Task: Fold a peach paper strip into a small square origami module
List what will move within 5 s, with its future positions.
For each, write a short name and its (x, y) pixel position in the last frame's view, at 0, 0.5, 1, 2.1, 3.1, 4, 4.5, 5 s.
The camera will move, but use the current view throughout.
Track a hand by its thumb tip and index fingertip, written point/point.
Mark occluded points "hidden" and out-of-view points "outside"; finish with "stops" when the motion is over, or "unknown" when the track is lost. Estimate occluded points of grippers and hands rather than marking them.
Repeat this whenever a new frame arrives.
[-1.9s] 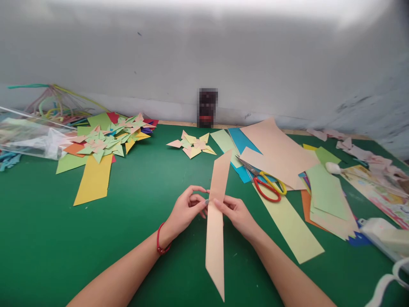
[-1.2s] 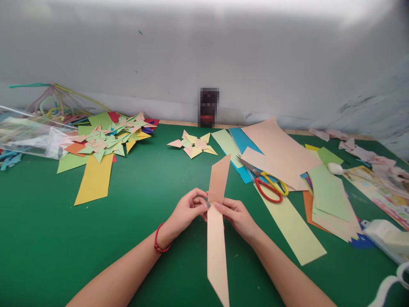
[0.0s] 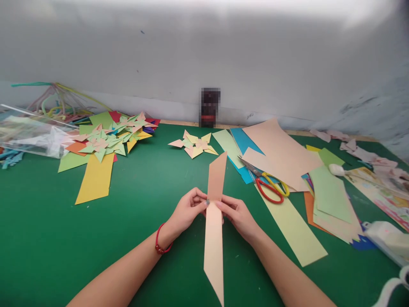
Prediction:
left hand: (210, 201)/(207, 200) (209, 202)/(207, 200) (210, 199)/(207, 197) (210, 203)/(209, 200) (210, 205)/(207, 203) (210, 205)/(212, 205) stops
right hand: (217, 202)/(208, 197) (220, 203)/(209, 196) (218, 202)/(207, 197) (218, 205)/(208, 201) (216, 204)/(214, 212) (220, 200)/(212, 194) (219, 202)/(211, 196) (220, 205)/(211, 201)

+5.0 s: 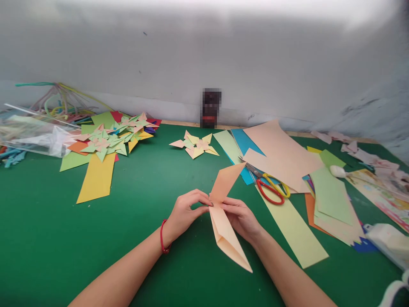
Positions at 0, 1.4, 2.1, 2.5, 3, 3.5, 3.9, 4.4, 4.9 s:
peach paper strip with pointed ends: (219, 213) (209, 187) (218, 197) (220, 196) (226, 204) (224, 209) (216, 209) (214, 198) (219, 210)
left hand: (211, 207)/(213, 207) (207, 198)/(207, 200) (216, 207)/(219, 208) (220, 210)/(224, 221) (222, 219)/(223, 234) (221, 221)/(223, 235) (221, 222)/(227, 226) (215, 198)/(221, 209) (213, 183)/(215, 183)
right hand: (221, 206)/(212, 201) (215, 205)/(218, 221) (220, 202)/(221, 207) (221, 200)/(224, 206) (215, 207)/(206, 207) (229, 193)/(214, 200) (220, 194)/(209, 200) (218, 190)/(217, 201) (216, 193)/(217, 203)

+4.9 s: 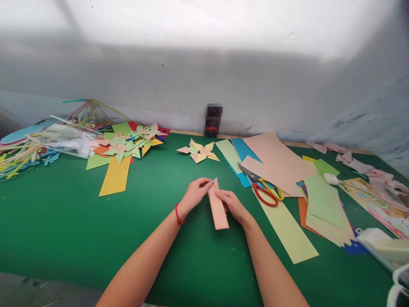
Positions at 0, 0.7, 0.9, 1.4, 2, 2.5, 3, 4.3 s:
peach paper strip with pointed ends: (218, 206) (216, 198) (215, 199) (215, 200) (219, 208) (220, 209) (219, 208) (216, 204)

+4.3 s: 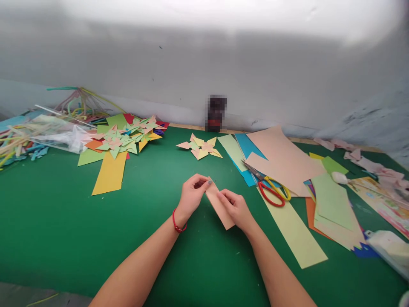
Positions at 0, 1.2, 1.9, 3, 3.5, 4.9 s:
left hand: (211, 181)/(212, 184) (220, 189)/(217, 199) (225, 194)/(220, 203) (232, 203)/(231, 215) (231, 204)/(232, 223) (219, 193)/(221, 203)
right hand: (219, 195)/(218, 203) (224, 191)/(222, 197) (228, 188)/(225, 195) (233, 187)/(230, 197) (236, 185)/(233, 196) (226, 190)/(223, 199)

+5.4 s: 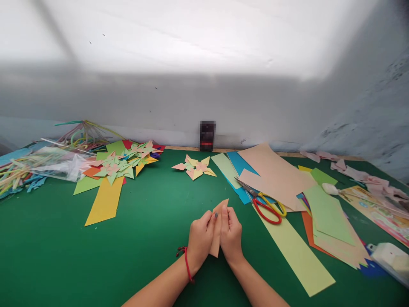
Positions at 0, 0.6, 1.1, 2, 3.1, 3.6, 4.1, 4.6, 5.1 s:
peach paper strip with pointed ends: (217, 228) (220, 225) (224, 219) (228, 217) (211, 219) (210, 218) (212, 221) (217, 214) (218, 214)
left hand: (215, 216)/(212, 229) (217, 216)/(213, 229) (221, 218)/(218, 230) (226, 221)/(224, 233) (207, 207)/(205, 219) (207, 206)/(204, 219) (209, 208)/(206, 220) (217, 212)/(212, 223) (225, 224)/(224, 226)
right hand: (223, 211)/(221, 221) (228, 208)/(227, 219) (234, 203)/(231, 215) (237, 201)/(236, 214) (218, 210)/(217, 218) (212, 216)/(215, 223) (214, 214)/(215, 219) (219, 210)/(222, 215) (221, 210)/(225, 215)

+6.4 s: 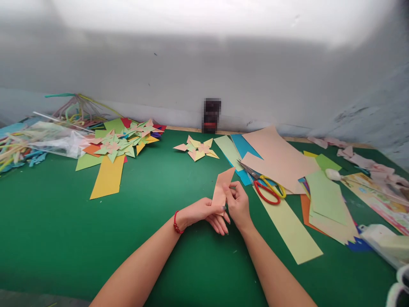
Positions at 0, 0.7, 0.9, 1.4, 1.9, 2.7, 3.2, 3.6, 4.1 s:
peach paper strip with pointed ends: (221, 191) (221, 190) (222, 189) (222, 186) (222, 186) (218, 187) (221, 189) (226, 186) (229, 186)
left hand: (226, 207)/(230, 223) (228, 209)/(224, 229) (225, 203)/(226, 227) (219, 194)/(227, 217) (221, 193)/(224, 218) (217, 189)/(217, 198) (220, 191)/(216, 201) (220, 191)/(223, 207) (220, 193)/(221, 215)

